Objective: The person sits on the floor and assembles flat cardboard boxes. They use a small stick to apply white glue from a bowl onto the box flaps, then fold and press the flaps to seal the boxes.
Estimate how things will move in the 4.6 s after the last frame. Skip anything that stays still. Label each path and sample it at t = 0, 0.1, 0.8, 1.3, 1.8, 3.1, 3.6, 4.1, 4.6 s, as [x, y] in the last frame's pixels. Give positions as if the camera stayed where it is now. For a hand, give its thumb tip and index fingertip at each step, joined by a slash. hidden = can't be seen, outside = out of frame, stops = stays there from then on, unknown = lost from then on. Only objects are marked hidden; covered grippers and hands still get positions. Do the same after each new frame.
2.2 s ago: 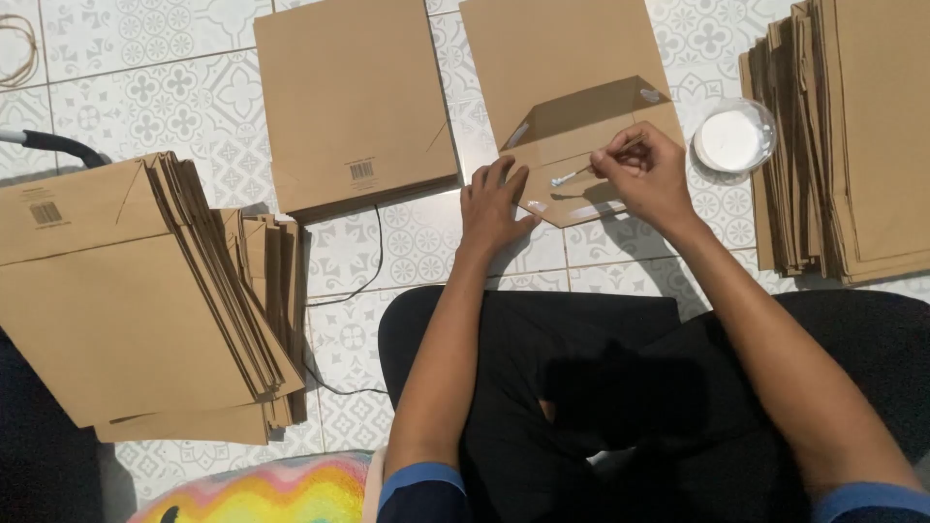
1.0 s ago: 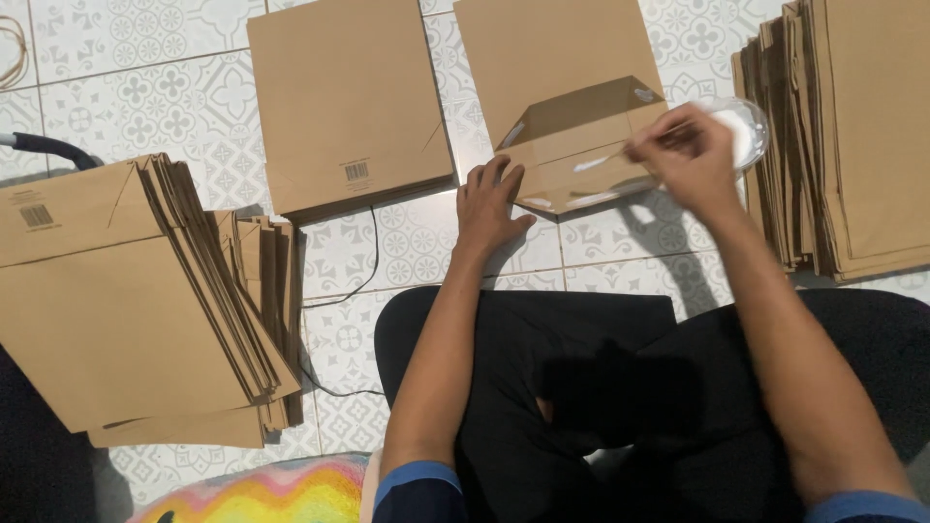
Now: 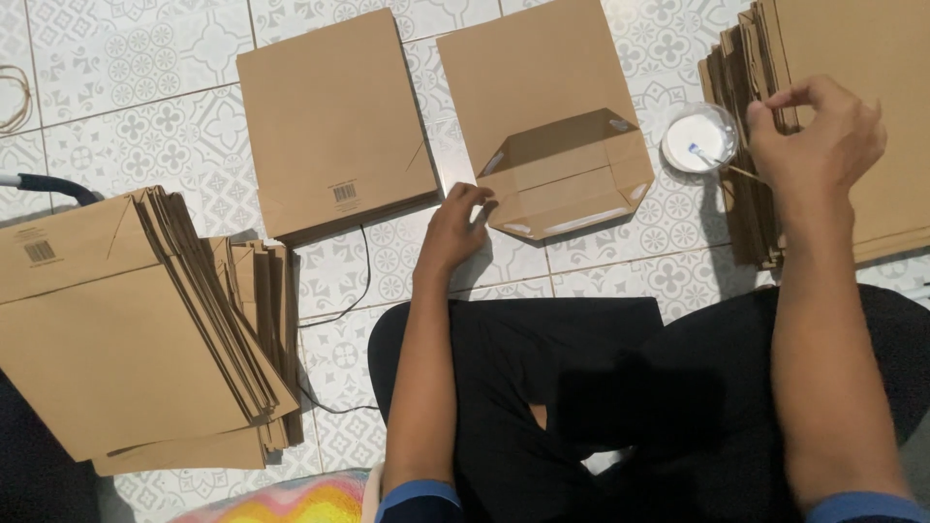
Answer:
flat brown paper bag: [541, 116] [539, 114] [545, 116] [534, 112] [536, 110] [543, 124] [509, 133] stops
left hand: [487, 212]/[493, 196] [476, 202]/[482, 172] [499, 206]/[499, 190] [500, 206]/[480, 161] [498, 204]/[481, 160] [484, 178]/[480, 166] [521, 208]/[500, 195] stops
right hand: [760, 101]/[773, 107] [719, 111]/[735, 101] [569, 193]/[557, 185] [501, 193]/[481, 185] [524, 203]/[511, 199] [617, 198]/[569, 189] [572, 190]/[564, 168] [595, 154]/[591, 144] [602, 147]/[591, 137]

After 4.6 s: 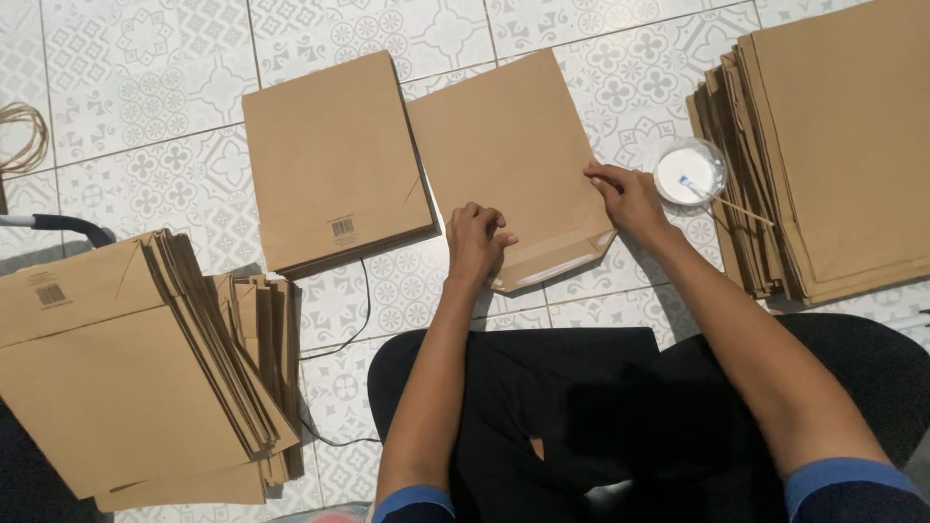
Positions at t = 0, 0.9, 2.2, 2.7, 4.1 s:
flat brown paper bag: [507, 169] [506, 165] [504, 156] [533, 165] [532, 161]
left hand: [515, 236]/[501, 226] [528, 241]/[527, 230] [504, 254]/[491, 200] [476, 260]/[475, 196] [482, 261]/[484, 208]
right hand: [594, 180]/[583, 171] [586, 182]/[578, 171] [548, 241]/[565, 173] [490, 266]/[500, 212] [496, 231]/[492, 216]

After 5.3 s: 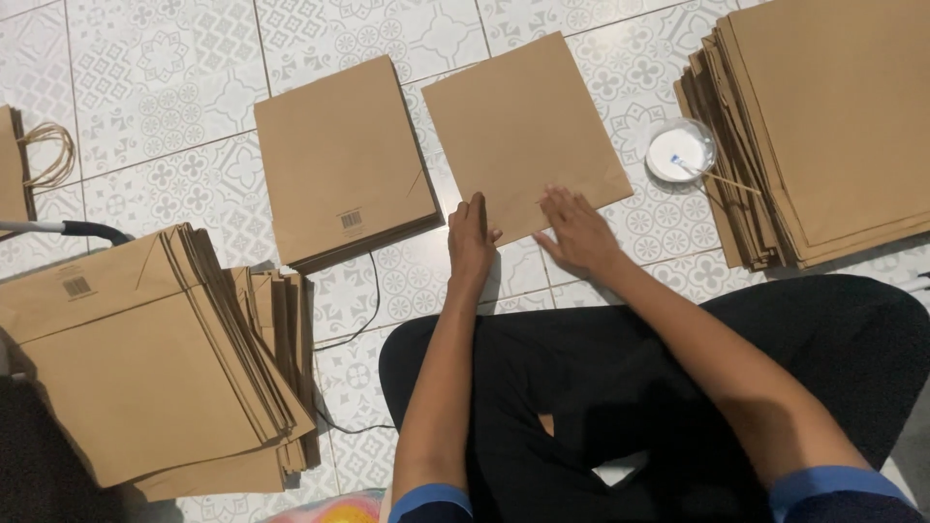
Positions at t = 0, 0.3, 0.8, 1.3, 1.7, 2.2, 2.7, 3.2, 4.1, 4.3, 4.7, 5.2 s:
left hand: [499, 229]/[481, 195] [500, 227]/[479, 194] [488, 222]/[484, 198] [485, 229]/[488, 221] [503, 233]/[491, 214] [505, 233]/[495, 200] [506, 234]/[490, 201] [503, 230]/[492, 207] [512, 232]/[534, 201] stops
right hand: [532, 235]/[543, 198] [555, 220]/[576, 184] [489, 283]/[484, 246] [487, 241]/[497, 204] [493, 253]/[499, 206] [506, 240]/[513, 203] [566, 198]/[587, 163] [556, 220]/[559, 186] [595, 226]/[604, 204] [558, 215]/[564, 192] [552, 217]/[568, 190] [514, 196]/[512, 179]

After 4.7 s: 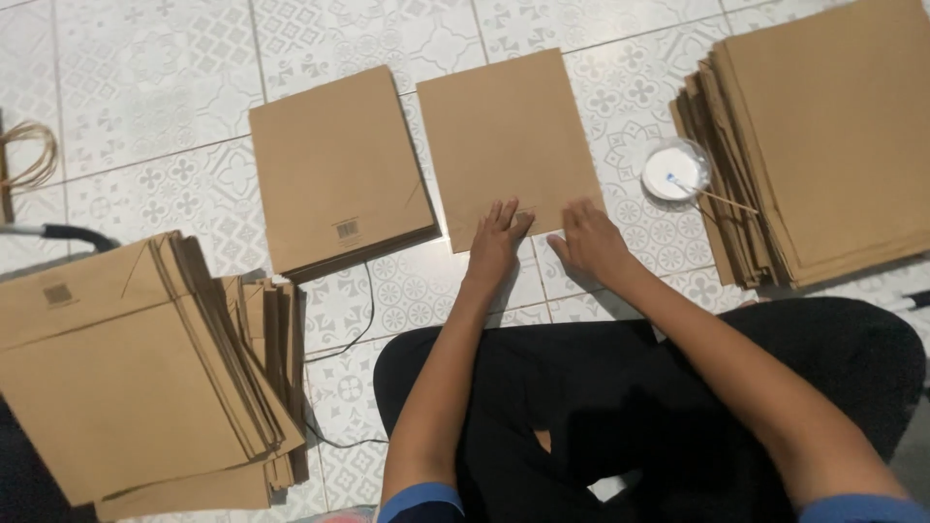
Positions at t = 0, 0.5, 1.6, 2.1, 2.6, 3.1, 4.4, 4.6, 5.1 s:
flat brown paper bag: [510, 151] [508, 151] [508, 148] [513, 149] [512, 155] [508, 146] [332, 164] [334, 182] [334, 182]
left hand: [505, 246]/[531, 215] [505, 246]/[529, 221] [505, 235]/[504, 215] [491, 238]/[493, 223] [478, 242]/[468, 237] [450, 219]/[425, 186] [309, 271]/[298, 254] [399, 264]/[404, 261] [734, 222]/[711, 228]
right hand: [548, 234]/[564, 207] [512, 213]/[509, 196] [559, 244]/[568, 215] [560, 224]/[563, 198] [576, 221]/[596, 180] [571, 201]/[593, 161] [421, 256]/[407, 208] [482, 271]/[479, 228] [786, 176]/[814, 148]

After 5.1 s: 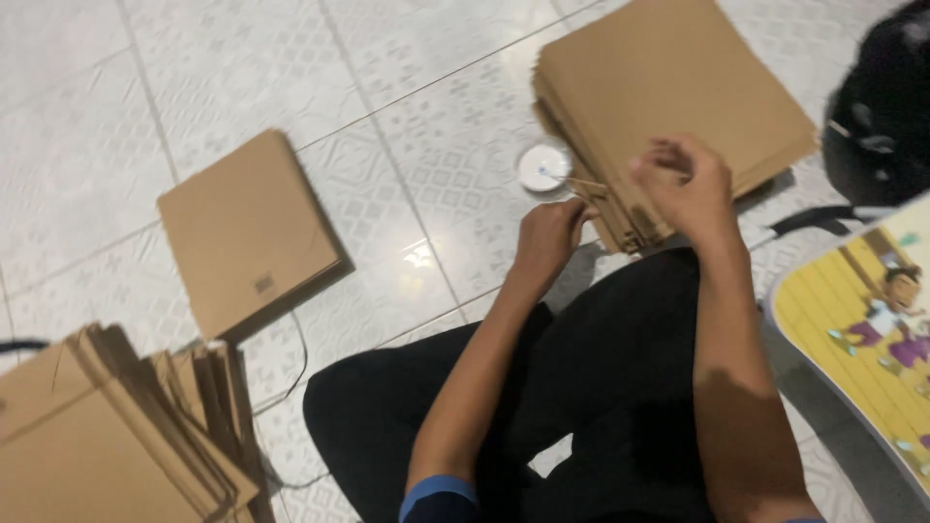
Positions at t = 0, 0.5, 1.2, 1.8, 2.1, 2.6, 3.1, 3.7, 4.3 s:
flat brown paper bag: [676, 99] [676, 99] [685, 119] [411, 94] [433, 180] [440, 174] [440, 175] [449, 187] [452, 191]
left hand: [595, 213]/[580, 220] [703, 230]/[703, 207] [682, 222]/[688, 209] [298, 231]/[295, 193] [381, 258]/[378, 246] [430, 262]/[401, 245] [407, 259]/[387, 236] [430, 290]/[405, 265] [427, 299]/[391, 238]
right hand: [629, 168]/[650, 141] [805, 156]/[812, 166] [758, 171]/[795, 191] [473, 191]/[419, 162] [464, 277]/[431, 257] [459, 259]/[445, 223] [441, 271]/[449, 266] [443, 280]/[443, 253] [447, 234]/[449, 209]

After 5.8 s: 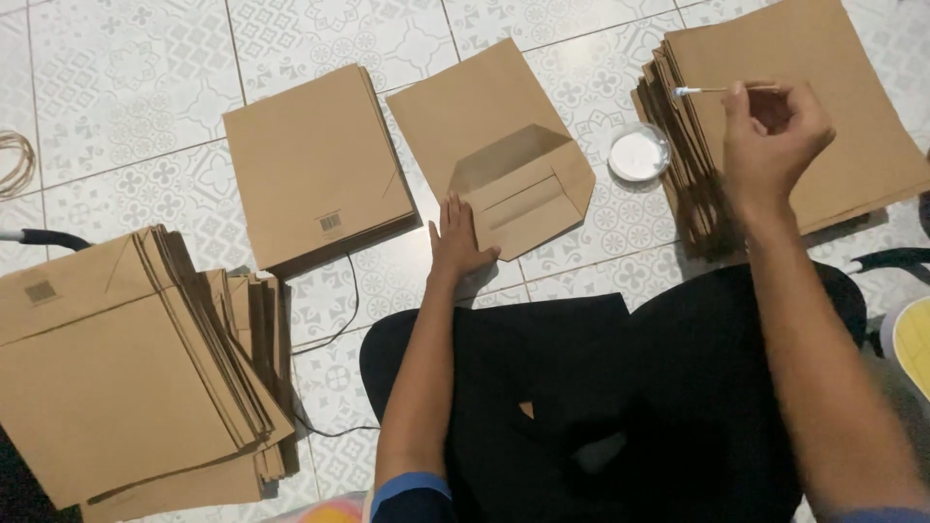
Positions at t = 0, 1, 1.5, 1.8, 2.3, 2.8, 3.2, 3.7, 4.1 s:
small glue brush: [722, 90] [542, 220] [544, 217] [569, 204] [538, 221] [540, 221] [552, 213] [579, 196] [542, 214]
right hand: [737, 84]/[742, 87] [549, 205]/[555, 195] [558, 202]/[563, 193] [582, 192]/[584, 187] [548, 206]/[553, 201] [545, 209]/[551, 199] [564, 202]/[568, 190] [597, 184]/[598, 174] [552, 201]/[561, 188]

